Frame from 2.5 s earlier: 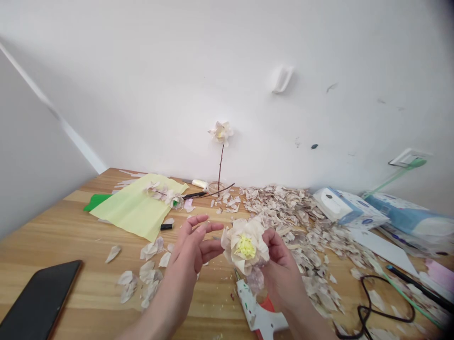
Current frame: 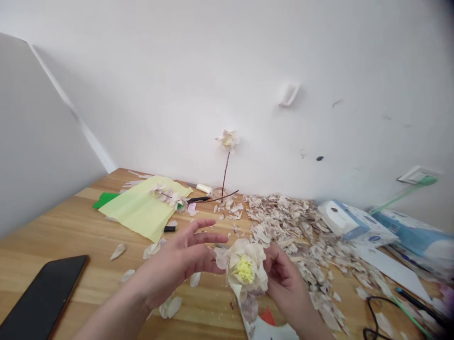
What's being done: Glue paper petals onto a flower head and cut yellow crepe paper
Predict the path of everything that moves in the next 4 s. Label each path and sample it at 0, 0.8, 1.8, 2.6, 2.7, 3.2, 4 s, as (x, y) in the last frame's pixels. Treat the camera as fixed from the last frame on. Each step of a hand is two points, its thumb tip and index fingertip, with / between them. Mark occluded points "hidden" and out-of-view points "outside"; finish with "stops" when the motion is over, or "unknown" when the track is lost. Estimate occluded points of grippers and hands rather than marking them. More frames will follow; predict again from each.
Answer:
paper flower head with yellow center: (244, 268) (254, 239) (252, 242) (253, 260) (253, 261) (254, 266) (245, 267)
left hand: (215, 250)/(218, 222) (209, 250)/(217, 222) (237, 248)/(234, 250) (244, 274)/(239, 248) (245, 272)/(240, 249) (255, 277)/(251, 257) (264, 293)/(249, 254)
right hand: (254, 269)/(269, 278) (252, 258)/(255, 248) (254, 266)/(252, 259) (246, 268)/(260, 252) (246, 268)/(261, 253) (248, 272)/(264, 274) (252, 274)/(259, 283)

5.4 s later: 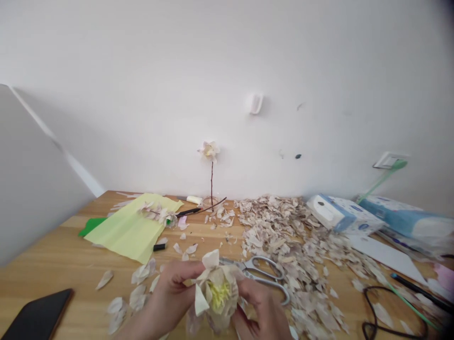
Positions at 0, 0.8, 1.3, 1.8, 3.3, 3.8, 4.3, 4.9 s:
paper flower head with yellow center: (216, 292) (222, 324) (219, 338) outside outside outside (195, 270) (195, 242)
white hot glue gun: hidden outside (327, 308) (289, 310) (290, 315) (299, 295) (250, 314) (233, 324)
left hand: (219, 294)/(225, 286) (218, 309)/(222, 313) (213, 309)/(218, 322) (218, 325)/outside (219, 332)/outside (215, 320)/(229, 334) (194, 276)/(185, 276) (204, 258)/(202, 250)
right hand: (238, 297)/(231, 293) outside/(254, 326) (325, 335)/(298, 302) (285, 329)/(283, 313) outside/(287, 318) (296, 320)/(291, 298) (266, 318)/(247, 302) (244, 314)/(236, 286)

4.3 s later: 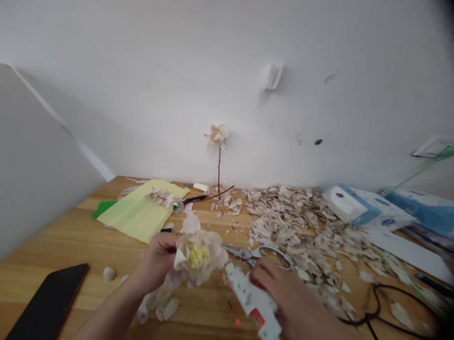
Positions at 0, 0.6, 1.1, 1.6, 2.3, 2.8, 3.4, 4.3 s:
paper flower head with yellow center: (199, 257) (198, 229) (214, 233) (228, 252) (230, 261) (230, 253) (228, 250) (221, 253)
white hot glue gun: (254, 302) (235, 314) stops
left hand: (197, 263)/(188, 262) (208, 246)/(205, 238) (216, 251)/(221, 237) (226, 267)/(234, 260) (235, 297)/(238, 265) (231, 285)/(232, 256) (225, 278)/(223, 250) (198, 278)/(210, 237)
right hand: (270, 306)/(251, 289) (248, 300)/(241, 273) (214, 250)/(225, 231) (219, 267)/(239, 238) (234, 265)/(249, 248) (234, 262)/(250, 250) (235, 257)/(251, 250) (241, 258)/(242, 257)

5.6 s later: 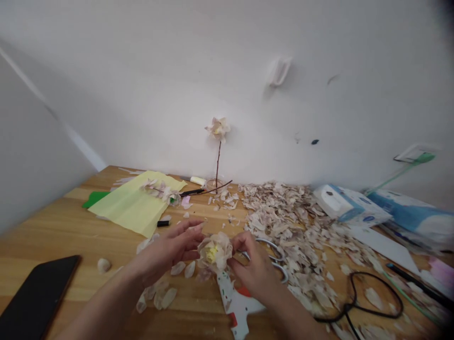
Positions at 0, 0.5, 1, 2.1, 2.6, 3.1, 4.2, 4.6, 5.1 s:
paper flower head with yellow center: (214, 253) (212, 257) (210, 254) (212, 260) (154, 213) (149, 217) (152, 214) (165, 222) (165, 219)
left hand: (203, 225)/(206, 222) (201, 223)/(210, 228) (208, 234)/(213, 234) (202, 223)/(218, 237) (146, 201)/(162, 198) (143, 206)/(159, 204) (148, 207)/(161, 202) (162, 215)/(172, 214) (162, 217)/(169, 214)
right hand: (234, 257)/(233, 252) (229, 257)/(227, 252) (226, 257)/(226, 248) (220, 262)/(226, 244) (230, 243)/(227, 242) (196, 255)/(196, 260) (179, 269)/(177, 251) (205, 237)/(205, 233) (181, 271)/(169, 267)

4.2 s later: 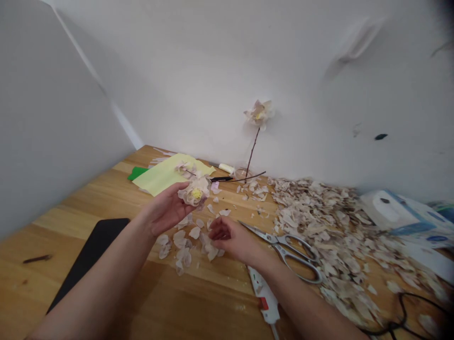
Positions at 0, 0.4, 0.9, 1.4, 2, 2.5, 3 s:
paper flower head with yellow center: (195, 192) (207, 201) (206, 199) (208, 200) (235, 239) (243, 258) (250, 263)
single pale paper petal: hidden hidden hidden (225, 212) (276, 221) (278, 232) (245, 243)
left hand: (190, 185)/(202, 182) (202, 195)/(213, 195) (203, 196)/(209, 194) (206, 200)/(213, 198) (237, 226)/(238, 228) (237, 276)/(233, 251) (250, 244)/(240, 232)
right hand: (215, 246)/(213, 230) (242, 221)/(241, 218) (216, 248)/(205, 242) (230, 224)/(229, 215) (276, 221)/(271, 211) (277, 231)/(276, 220) (252, 245)/(250, 231)

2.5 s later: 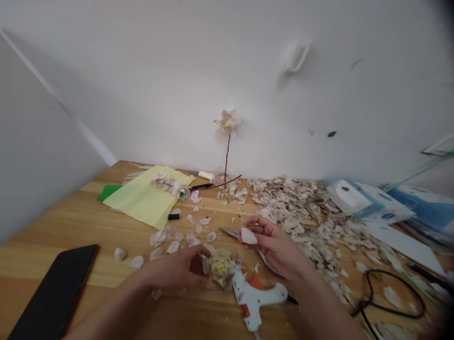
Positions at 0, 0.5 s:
single pale paper petal: (248, 236) (219, 252)
left hand: (213, 289)/(213, 262) (221, 253)/(213, 241)
right hand: (247, 235)/(247, 224) (227, 253)/(224, 239)

